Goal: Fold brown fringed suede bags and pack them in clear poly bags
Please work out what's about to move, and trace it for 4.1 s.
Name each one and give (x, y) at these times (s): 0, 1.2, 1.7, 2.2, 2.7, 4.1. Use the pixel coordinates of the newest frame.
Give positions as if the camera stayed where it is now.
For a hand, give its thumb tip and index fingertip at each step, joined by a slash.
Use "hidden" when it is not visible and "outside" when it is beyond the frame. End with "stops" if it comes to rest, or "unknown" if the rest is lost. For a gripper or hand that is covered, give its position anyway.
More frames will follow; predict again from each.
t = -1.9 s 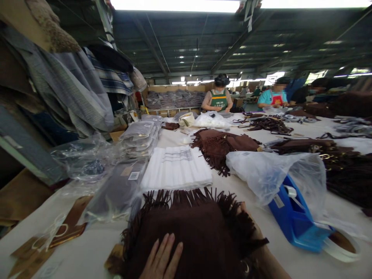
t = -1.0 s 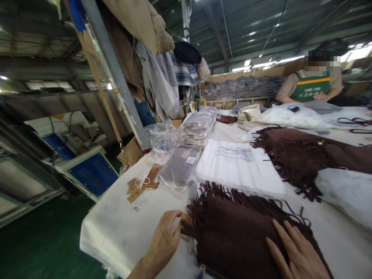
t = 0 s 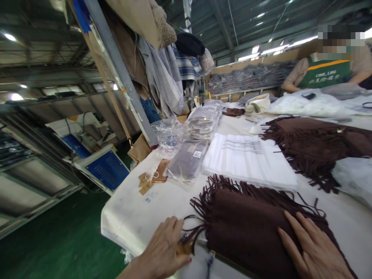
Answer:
brown fringed suede bag: (262, 231) (258, 229) (254, 222) (254, 225) (257, 225) (263, 231)
left hand: (181, 256)/(181, 226) (200, 244)/(198, 243) (204, 247)/(206, 241) (210, 223)/(221, 225) (214, 198)/(219, 194) (212, 190)/(217, 183)

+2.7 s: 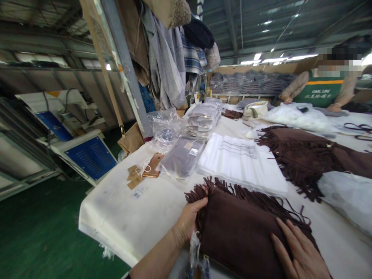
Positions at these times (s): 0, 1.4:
left hand: (210, 200)/(215, 197) (207, 191)/(212, 185)

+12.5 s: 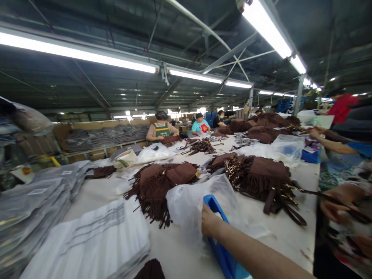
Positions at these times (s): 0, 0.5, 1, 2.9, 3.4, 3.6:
small crumpled translucent plastic bag: hidden hidden outside (220, 264) hidden hidden
right hand: (193, 225)/(191, 219) (208, 204)/(205, 210) outside (218, 255)/(214, 247) unknown

